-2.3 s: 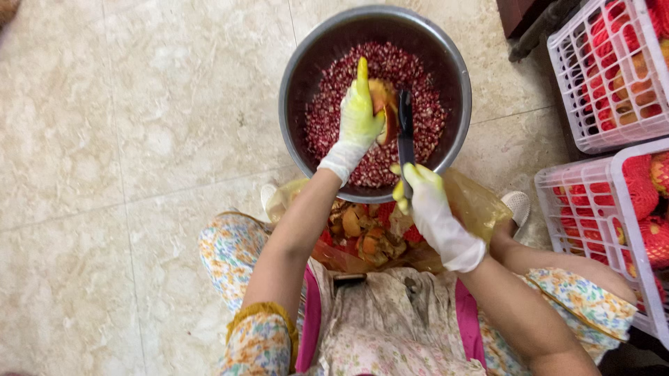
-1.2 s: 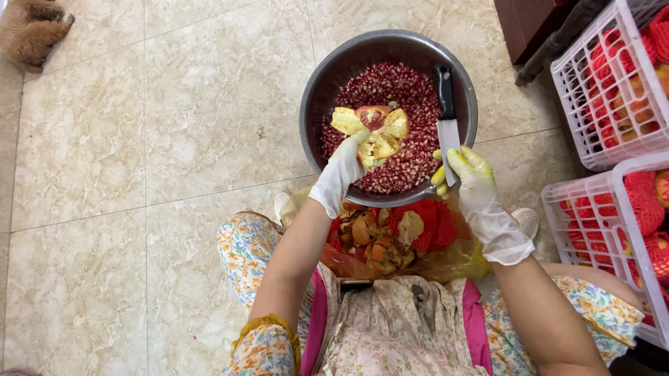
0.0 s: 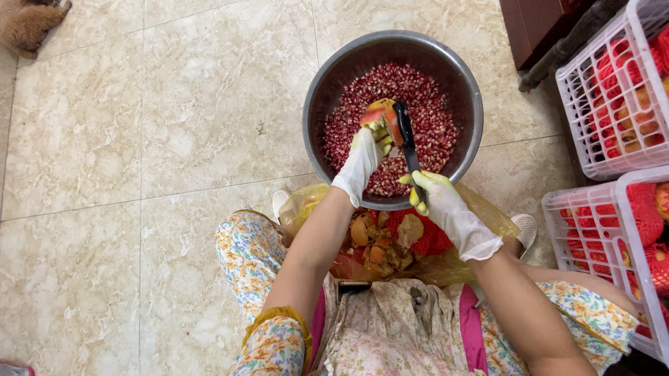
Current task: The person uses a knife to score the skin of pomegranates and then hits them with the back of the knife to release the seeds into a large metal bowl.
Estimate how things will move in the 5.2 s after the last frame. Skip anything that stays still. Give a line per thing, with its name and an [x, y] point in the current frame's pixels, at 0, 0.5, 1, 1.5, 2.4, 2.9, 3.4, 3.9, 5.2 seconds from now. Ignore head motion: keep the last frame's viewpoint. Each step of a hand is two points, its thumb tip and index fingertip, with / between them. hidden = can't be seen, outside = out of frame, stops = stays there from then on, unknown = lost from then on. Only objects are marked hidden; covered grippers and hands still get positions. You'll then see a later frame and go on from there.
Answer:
black-handled knife: [410, 149] [440, 111] [398, 153] [396, 155] [399, 155] [409, 153] [402, 154] [415, 138] [480, 101]
left hand: [375, 121]/[383, 124] [368, 126]/[383, 119] [368, 118]/[385, 117] [382, 120]/[395, 120] [383, 130]/[395, 123] [385, 132]/[390, 141] [381, 138]/[384, 134] [379, 139]/[383, 131] [367, 119]/[373, 114]
right hand: [416, 173]/[405, 184] [425, 171]/[412, 167] [406, 175]/[396, 183] [408, 174]/[400, 178] [408, 178]/[397, 182] [420, 173]/[409, 179] [418, 167]/[407, 172] [430, 161]/[423, 170] [467, 143]/[453, 146]

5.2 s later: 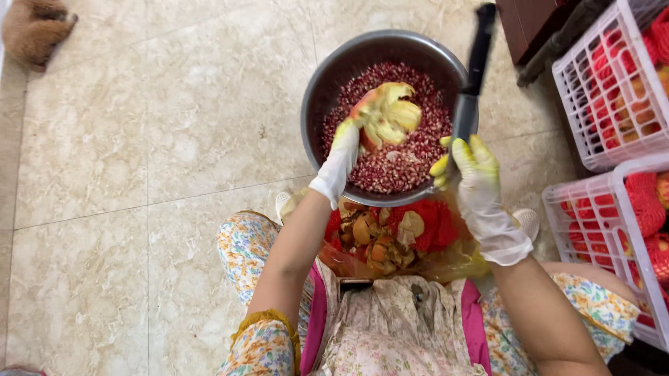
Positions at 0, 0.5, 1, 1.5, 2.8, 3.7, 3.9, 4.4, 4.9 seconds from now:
black-handled knife: [468, 96] [515, 101] [507, 204] [443, 200] [454, 182] [458, 186] [469, 172] [441, 204] [464, 189]
split-open pomegranate: [385, 115] [394, 166] [378, 200] [373, 168] [378, 171] [388, 190] stops
left hand: [362, 119]/[368, 115] [376, 164]/[384, 161] [381, 195]/[388, 194] [372, 173]/[376, 174] [366, 168]/[365, 169] [385, 182]/[391, 182] [387, 181]/[393, 181] [385, 183]/[389, 182] [387, 171]/[372, 160]
right hand: [458, 139]/[444, 142] [493, 147]/[482, 147] [433, 205]/[437, 196] [397, 188]/[400, 183] [418, 177]/[420, 178] [412, 166]/[415, 162] [418, 161]/[415, 162] [400, 180]/[400, 178] [424, 160]/[427, 158]

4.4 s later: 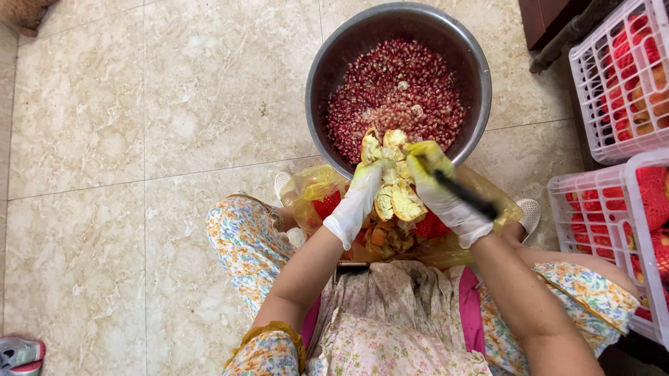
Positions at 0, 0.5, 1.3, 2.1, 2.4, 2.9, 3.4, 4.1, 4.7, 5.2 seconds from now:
black-handled knife: [450, 185] [474, 170] [439, 187] [472, 170] [546, 134] [476, 157] [487, 183] [503, 186] [498, 187] [501, 195]
split-open pomegranate: [392, 173] [397, 172] [397, 192] [405, 198] [385, 192] hidden hidden hidden hidden hidden
left hand: [390, 163]/[395, 163] [393, 150]/[378, 140] [383, 145]/[395, 157] [379, 159]/[400, 166] [365, 165]/[386, 176] [346, 181]/[341, 176] [384, 199]/[381, 187] [382, 232]/[397, 226] [388, 235]/[399, 229] [409, 219]/[418, 215]
right hand: [407, 160]/[408, 157] [434, 139]/[437, 137] [399, 162]/[402, 161] [427, 142]/[432, 139] [496, 105]/[504, 104] [486, 113]/[479, 101] [488, 171]/[503, 135] [499, 162]/[489, 151] [494, 160]/[483, 144] [496, 169]/[485, 148]

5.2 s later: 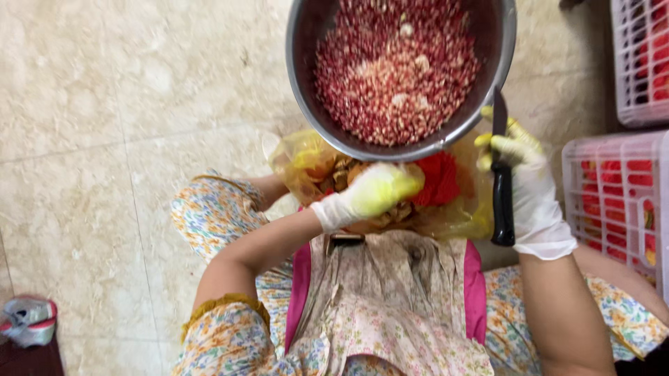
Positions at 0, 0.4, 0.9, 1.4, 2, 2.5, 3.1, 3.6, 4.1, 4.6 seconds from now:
black-handled knife: [502, 169] [478, 180] [472, 176] [472, 172] [469, 175] [464, 176] [466, 177] [464, 178] [472, 181] [475, 179]
left hand: [402, 194]/[411, 189] [392, 119]/[390, 116] [381, 113]/[381, 112] [334, 77]/[337, 69] [351, 79]/[347, 75] [344, 76]/[356, 71] [365, 78]/[366, 78] [379, 87]/[380, 88] [373, 223]/[394, 196] [398, 132]/[397, 116]
right hand: [497, 140]/[486, 113] [472, 155]/[460, 133] [466, 152]/[453, 138] [466, 149]/[454, 126] [462, 152]/[450, 133] [457, 153]/[445, 139] [460, 154]/[447, 136] [457, 156]/[445, 144] [466, 156]/[452, 138] [471, 154]/[457, 132]

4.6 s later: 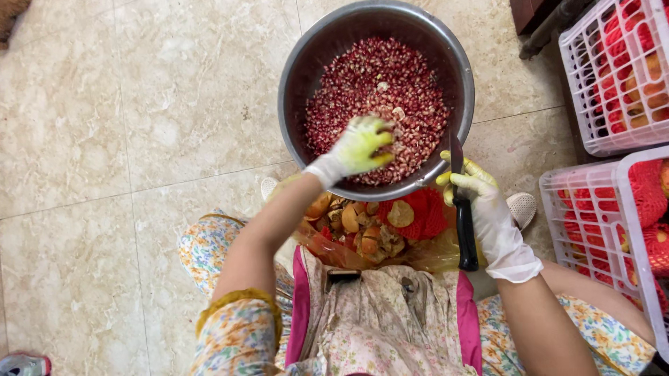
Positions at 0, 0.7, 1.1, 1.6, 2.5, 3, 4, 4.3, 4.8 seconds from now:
black-handled knife: [462, 201] [461, 198] [433, 197] [426, 201] stops
small pith piece with seeds: [398, 113] [396, 113] [401, 135] [397, 145] stops
left hand: [390, 160]/[388, 147] [393, 114]/[396, 112] [389, 134]/[400, 132] [389, 140]/[395, 140] [390, 141]/[396, 143] [391, 147]/[397, 142] [394, 149]/[398, 141] [396, 154]/[398, 139] [389, 144]/[393, 143]
right hand: [456, 177]/[442, 159] [451, 164]/[443, 156] [416, 167]/[416, 137] [416, 154]/[403, 176] [415, 163]/[408, 140] [413, 163]/[405, 145] [423, 154]/[406, 163] [422, 153]/[406, 162] [420, 152]/[401, 153]

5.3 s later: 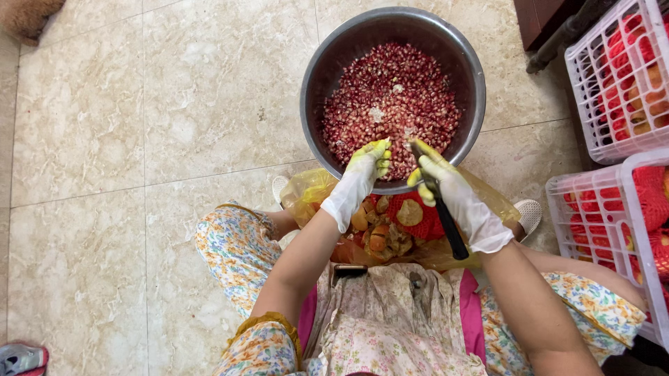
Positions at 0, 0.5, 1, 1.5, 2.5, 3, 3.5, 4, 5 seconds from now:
black-handled knife: [438, 201] [460, 198] [466, 197] [460, 202] [456, 205] [455, 202] [452, 202] [453, 202] [439, 208]
small white pith piece: [398, 89] [398, 89] [398, 89] [398, 89] [398, 89] [398, 89] [398, 89] [398, 89] [404, 125]
left hand: [384, 141]/[390, 143] [390, 214]/[388, 203] [409, 139]/[404, 133] [410, 141]/[418, 133] [365, 108]/[369, 102] [375, 104]/[374, 102] [385, 121]/[389, 116] [382, 104]/[387, 99] [399, 128]/[402, 129]
right hand: [424, 159]/[414, 141] [454, 151]/[441, 154] [463, 150]/[449, 164] [454, 157]/[441, 142] [449, 160]/[431, 156] [448, 157]/[429, 156] [443, 158]/[424, 156] [445, 158]/[425, 158] [422, 162]/[422, 137]

